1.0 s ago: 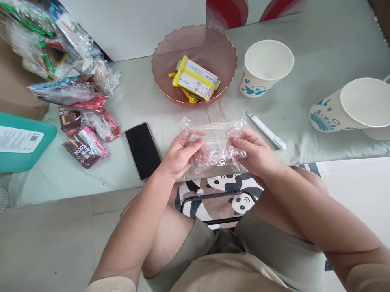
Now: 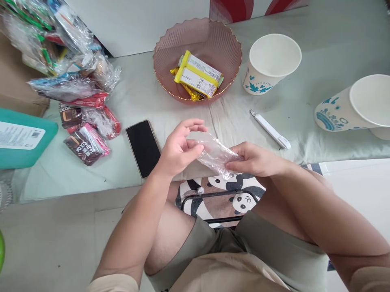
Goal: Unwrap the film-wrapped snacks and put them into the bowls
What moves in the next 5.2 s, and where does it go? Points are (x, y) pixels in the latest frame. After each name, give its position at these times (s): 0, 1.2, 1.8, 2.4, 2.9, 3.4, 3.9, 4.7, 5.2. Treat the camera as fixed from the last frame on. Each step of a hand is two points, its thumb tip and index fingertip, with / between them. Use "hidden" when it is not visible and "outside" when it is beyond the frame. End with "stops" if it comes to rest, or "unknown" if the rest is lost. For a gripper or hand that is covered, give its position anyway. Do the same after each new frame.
clear plastic film: (216, 154) (218, 147) (224, 156) (243, 95) (252, 64) hidden hidden hidden hidden
red snack packets: (103, 122) (103, 122) (103, 122) (103, 122) (103, 122) (103, 122) (103, 122) (98, 125) (140, 128)
clear plastic film wrap: (101, 121) (101, 121) (101, 121) (101, 121) (101, 121) (101, 121) (101, 121) (96, 125) (139, 130)
left hand: (205, 148)/(203, 125) (224, 147)/(220, 140) (228, 169)/(217, 158) (226, 151)/(217, 152) (220, 151)/(216, 152) (217, 146)/(211, 148) (113, 137)/(101, 124) (89, 145)/(78, 147) (109, 121)/(138, 120)
right hand: (223, 171)/(230, 172) (222, 146)/(221, 144) (226, 155)/(226, 154) unknown

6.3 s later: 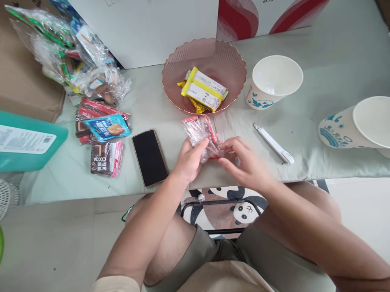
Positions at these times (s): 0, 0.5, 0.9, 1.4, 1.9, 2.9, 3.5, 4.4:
red snack packets: (203, 136) (191, 138) (205, 140) (213, 141) (208, 141) (190, 133) (174, 130) (222, 163)
clear plastic film wrap: (202, 136) (191, 138) (205, 142) (212, 143) (208, 142) (190, 134) (174, 130) (221, 163)
white utility knife: (274, 144) (262, 135) (229, 154) (224, 157) (220, 161) (213, 167) (216, 169) (272, 138)
left hand: (213, 136)/(212, 135) (194, 133)/(193, 121) (196, 128)/(206, 128) (213, 138)/(209, 120) (204, 133)/(204, 118) (178, 124)/(188, 115) (158, 119)/(173, 112) (221, 173)/(232, 150)
right hand: (223, 156)/(225, 151) (260, 140)/(264, 141) (221, 152)/(223, 155) (215, 152)/(218, 164) (211, 158)/(216, 172) (206, 168)/(220, 183) (211, 170)/(220, 183) (227, 158)/(223, 158)

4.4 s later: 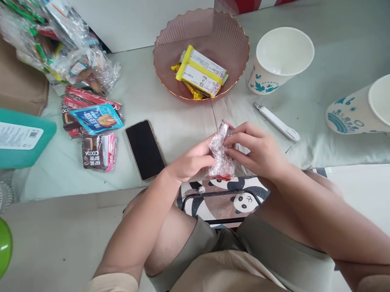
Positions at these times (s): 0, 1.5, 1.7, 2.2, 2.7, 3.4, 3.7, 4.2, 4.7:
red snack packets: (222, 152) (183, 125) (201, 132) (210, 135) (206, 128) (213, 133) (213, 132) (230, 153) (227, 149)
clear plastic film wrap: (221, 152) (180, 117) (197, 121) (206, 125) (197, 110) (208, 116) (210, 118) (221, 146) (215, 148)
left hand: (221, 164)/(232, 139) (173, 118)/(184, 109) (192, 124)/(199, 115) (201, 126)/(204, 120) (199, 123)/(197, 118) (211, 136)/(214, 119) (209, 152)/(211, 114) (216, 142)/(220, 123) (211, 144)/(209, 145)
right hand: (227, 148)/(223, 147) (229, 159)/(231, 161) (219, 150)/(226, 145) (222, 138)/(230, 145) (220, 155)/(229, 159) (211, 179)/(213, 179) (208, 177)/(206, 174) (221, 148)/(227, 120) (221, 145)/(228, 120)

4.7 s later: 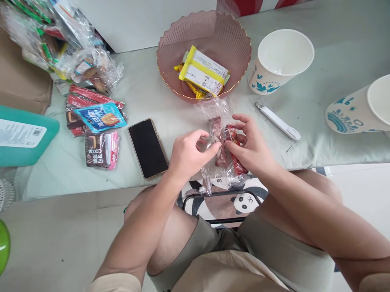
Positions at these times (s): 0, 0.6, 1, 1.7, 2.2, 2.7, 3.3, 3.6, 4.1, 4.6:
red snack packets: (229, 147) (220, 148) (220, 151) (222, 151) (216, 149) (218, 151) (222, 152) (236, 143) (223, 147) (289, 119)
clear plastic film wrap: (217, 146) (217, 139) (228, 140) (231, 137) (216, 131) (201, 148) (204, 142) (210, 109) (179, 97) (212, 133)
left hand: (213, 142)/(211, 143) (198, 123)/(192, 132) (197, 118)/(209, 134) (214, 107)/(217, 123) (191, 92)/(201, 114) (192, 114)/(188, 108) (195, 113)/(192, 121) (210, 117)/(202, 126) (141, 86)/(156, 128) (159, 110)/(153, 132)
right hand: (223, 144)/(230, 119) (226, 141)/(226, 121) (227, 137)/(216, 131) (233, 127)/(214, 132) (218, 147)/(218, 130) (208, 153)/(213, 139) (215, 148)/(218, 139) (244, 124)/(235, 119) (228, 133)/(220, 134) (274, 114)/(282, 112)

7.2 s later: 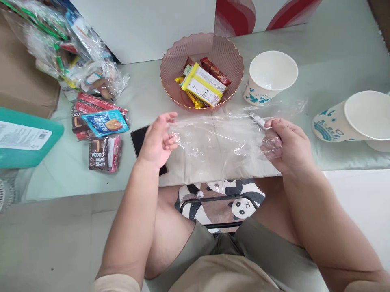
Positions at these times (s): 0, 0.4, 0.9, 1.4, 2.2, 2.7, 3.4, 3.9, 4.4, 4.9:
clear plastic film wrap: (219, 143) (220, 136) (215, 149) (212, 150) (216, 147) (215, 135) (223, 130) (220, 133) (213, 133) (222, 137)
left hand: (169, 110)/(177, 121) (178, 119)/(176, 127) (177, 128)/(179, 134) (177, 141)/(177, 134) (160, 107)/(175, 109) (137, 104)/(174, 116) (186, 121)/(186, 130) (182, 128)/(180, 147) (171, 133)/(176, 144) (154, 121)/(164, 132)
right hand: (268, 117)/(269, 128) (263, 119)/(265, 129) (262, 133)/(257, 146) (254, 139)/(253, 125) (271, 120)/(264, 132) (256, 135)/(257, 140) (270, 122)/(271, 130) (272, 120)/(272, 130) (270, 127)/(266, 135) (291, 118)/(288, 137)

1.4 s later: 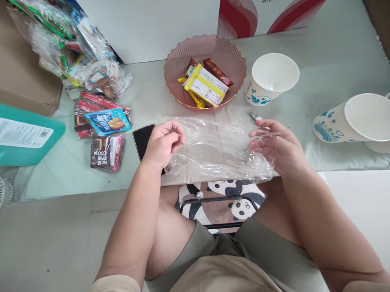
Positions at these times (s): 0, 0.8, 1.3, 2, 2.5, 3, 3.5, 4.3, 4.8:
clear plastic film wrap: (214, 149) (218, 146) (218, 134) (226, 129) (223, 132) (217, 132) (225, 136) (217, 137) (218, 133)
left hand: (180, 140)/(180, 133) (165, 106)/(178, 109) (142, 102)/(178, 115) (190, 120)/(188, 129) (186, 127)/(183, 146) (176, 131)/(179, 143) (159, 119)/(167, 131) (173, 124)/(167, 131) (176, 129)/(170, 119)
right hand: (256, 139)/(255, 125) (273, 120)/(266, 132) (259, 135)/(259, 140) (272, 122)/(273, 130) (274, 120)/(274, 130) (272, 127)/(268, 135) (292, 118)/(289, 137) (269, 131)/(269, 130) (264, 134)/(263, 125)

